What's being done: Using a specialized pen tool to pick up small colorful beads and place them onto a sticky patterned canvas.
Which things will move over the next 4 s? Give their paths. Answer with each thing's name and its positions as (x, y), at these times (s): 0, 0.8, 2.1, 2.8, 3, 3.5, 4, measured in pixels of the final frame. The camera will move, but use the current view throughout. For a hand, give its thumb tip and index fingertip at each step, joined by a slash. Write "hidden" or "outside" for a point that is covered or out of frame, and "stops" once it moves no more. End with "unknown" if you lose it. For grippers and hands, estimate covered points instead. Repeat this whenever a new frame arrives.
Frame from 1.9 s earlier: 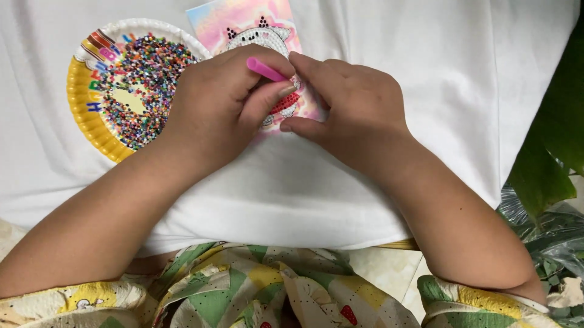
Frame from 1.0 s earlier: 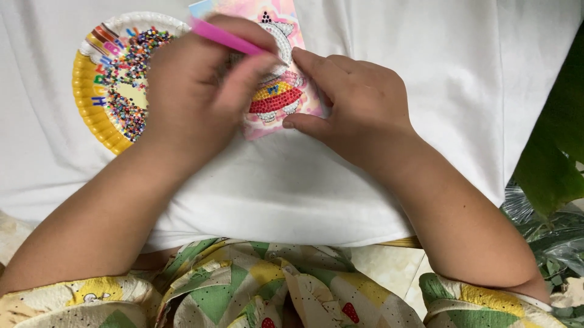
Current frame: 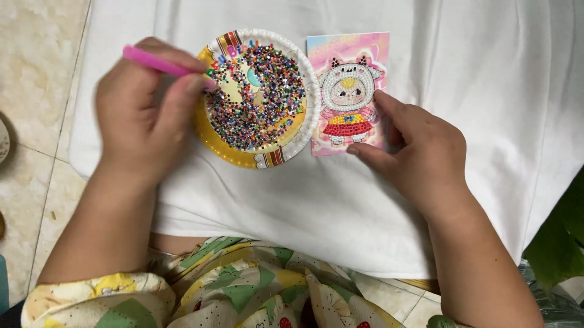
pink applicator pen: (170, 67) (203, 64) (280, 88) (372, 110) (374, 112) (184, 27) (195, 40)
left hand: (196, 70)/(204, 76) (231, 64)/(229, 66) (307, 102)/(312, 90) (378, 117)/(385, 111) (380, 116)/(385, 112) (203, 22)/(198, 29) (221, 54)/(218, 52)

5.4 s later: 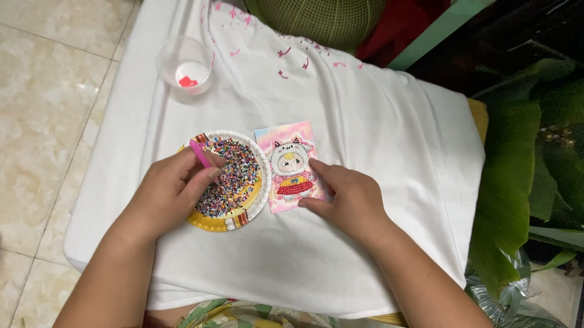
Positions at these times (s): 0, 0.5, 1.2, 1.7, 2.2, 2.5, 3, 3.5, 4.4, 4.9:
pink applicator pen: (203, 159) (152, 137) (162, 137) (183, 146) (179, 144) (193, 145) (192, 142) (192, 141) (297, 168) (301, 164)
left hand: (214, 171)/(216, 175) (174, 142)/(175, 142) (178, 140)/(178, 139) (198, 151)/(201, 154) (196, 144)/(197, 154) (206, 143)/(212, 145) (206, 141)/(210, 142) (205, 140)/(209, 143) (298, 176)/(307, 173) (307, 170)/(312, 166)

